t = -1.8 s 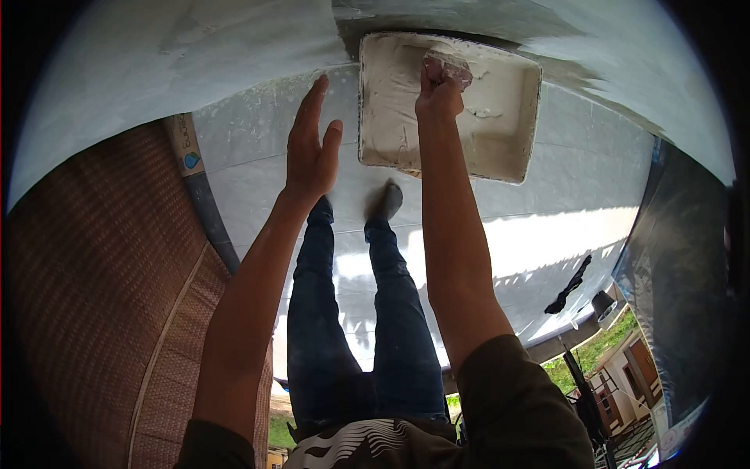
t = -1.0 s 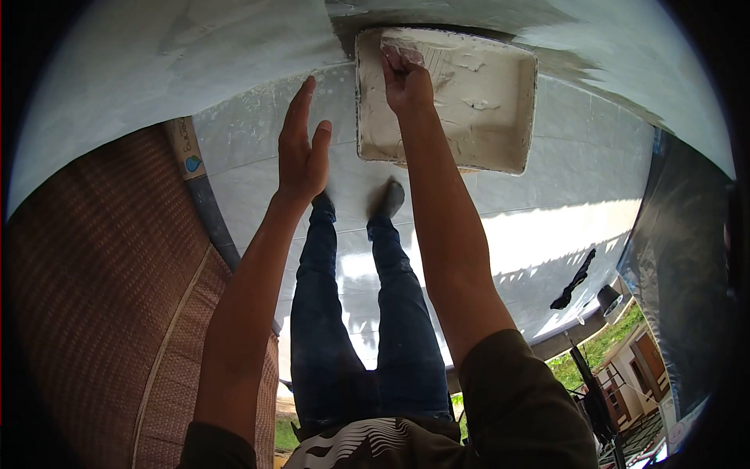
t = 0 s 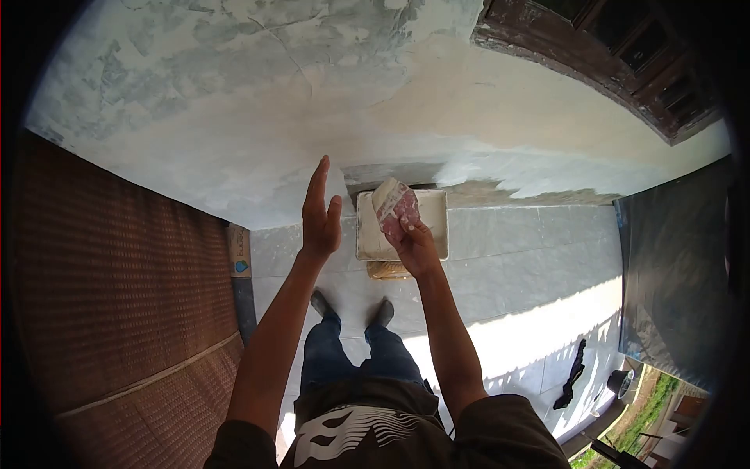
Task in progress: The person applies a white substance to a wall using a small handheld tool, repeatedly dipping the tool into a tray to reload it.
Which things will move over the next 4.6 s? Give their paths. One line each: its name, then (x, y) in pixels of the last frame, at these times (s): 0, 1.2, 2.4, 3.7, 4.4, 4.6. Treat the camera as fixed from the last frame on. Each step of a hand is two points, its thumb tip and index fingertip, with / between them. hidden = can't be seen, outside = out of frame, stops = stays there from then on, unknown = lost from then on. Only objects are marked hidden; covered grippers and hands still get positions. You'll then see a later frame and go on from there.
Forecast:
red plastic putty scraper: (395, 208) (122, 13) hidden hidden hidden hidden
right hand: (405, 220)/(397, 209) (122, 30)/(126, 14) unknown

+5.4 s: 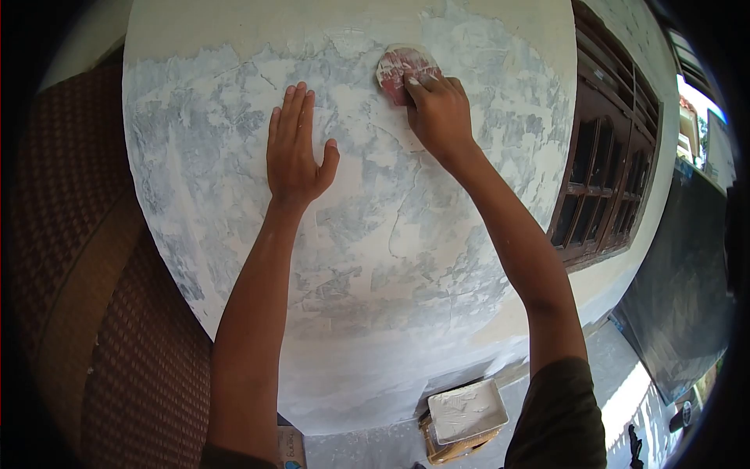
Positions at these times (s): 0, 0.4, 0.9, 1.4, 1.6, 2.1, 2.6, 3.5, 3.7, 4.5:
red plastic putty scraper: (405, 73) (414, 32) (404, 24) (387, 4) (387, 47) (383, 67) (406, 54) (395, 20) (394, 72) (378, 37)
right hand: (412, 92)/(403, 76) (424, 55)/(417, 38) (416, 49)/(407, 28) (402, 26)/(395, 15) (398, 69)/(389, 55) (394, 91)/(385, 73) (416, 77)/(406, 61) (406, 45)/(398, 29) (403, 91)/(393, 74) (390, 62)/(379, 43)

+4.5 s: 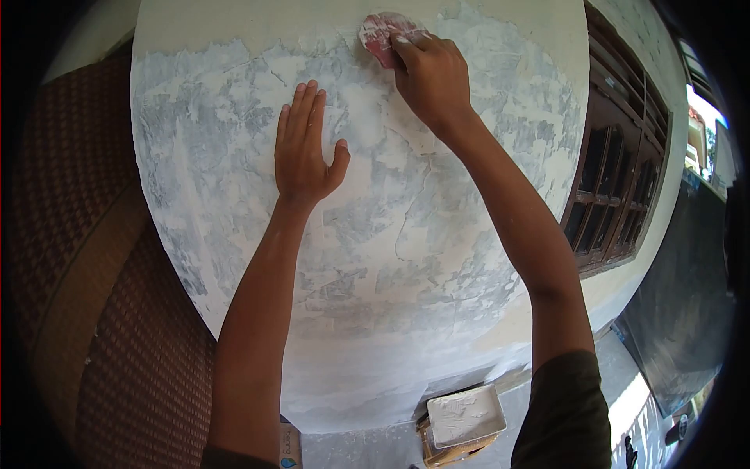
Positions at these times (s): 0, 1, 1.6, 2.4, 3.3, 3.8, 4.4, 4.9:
red plastic putty scraper: (390, 38) (425, 74) (434, 31) (422, 62) (510, 294) (508, 355) (487, 413) (482, 440)
right hand: (402, 63)/(392, 44) (430, 98)/(423, 78) (438, 58)/(436, 43) (431, 88)/(424, 75) (514, 297)/(506, 296) (512, 358)/(506, 358) (489, 417)/(487, 418) (484, 443)/(475, 442)

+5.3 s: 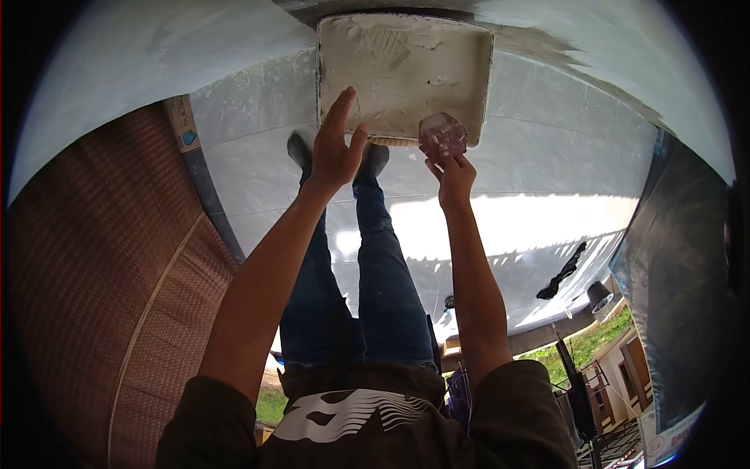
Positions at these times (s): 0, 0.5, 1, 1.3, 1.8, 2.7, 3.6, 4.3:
red plastic putty scraper: (442, 137) (454, 167) (449, 139) (407, 124) (422, 150) (463, 146) (420, 62) (397, 41)
left hand: (359, 127)/(353, 91) (365, 129)/(354, 94) (347, 136)/(333, 102) (347, 135)/(333, 101) (340, 135)/(325, 102) (343, 128)/(330, 93) (334, 116)/(324, 81) (333, 116)/(321, 81)
right hand: (440, 149)/(434, 148) (465, 185)/(464, 176) (461, 134)/(455, 133) (425, 124)/(420, 121) (438, 164)/(416, 157) (465, 159)/(468, 156) (420, 69)/(424, 66) (402, 43)/(398, 37)

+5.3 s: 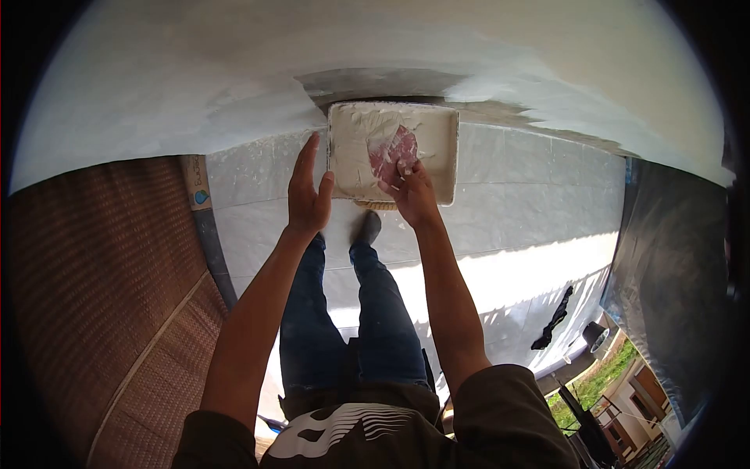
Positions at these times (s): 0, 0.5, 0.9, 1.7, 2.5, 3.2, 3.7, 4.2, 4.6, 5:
red plastic putty scraper: (393, 150) (452, 124) hidden hidden hidden hidden hidden hidden hidden hidden
left hand: (329, 174)/(316, 139) (195, 152)/outside unknown
right hand: (401, 161)/(398, 153) (466, 161)/(468, 115) unknown

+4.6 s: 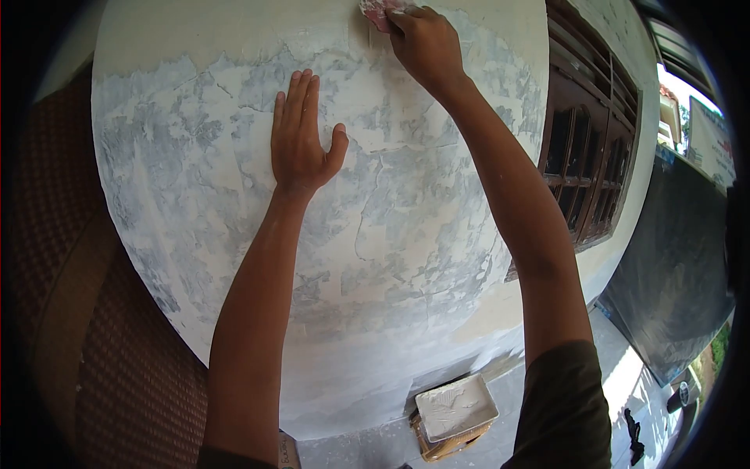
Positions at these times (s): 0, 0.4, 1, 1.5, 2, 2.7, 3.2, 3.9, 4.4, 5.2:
red plastic putty scraper: (384, 11) (384, 58) (398, 36) (387, 61) (395, 74) (393, 14) (400, 13) (398, 6) (386, 34) (396, 108)
right hand: (393, 33)/(388, 18) (391, 81)/(386, 67) (404, 62)/(400, 43) (394, 88)/(387, 73) (398, 102)/(391, 82) (400, 40)/(396, 30) (407, 37)/(402, 23) (412, 18)/(407, 11) (397, 57)/(391, 45) (404, 123)/(396, 106)

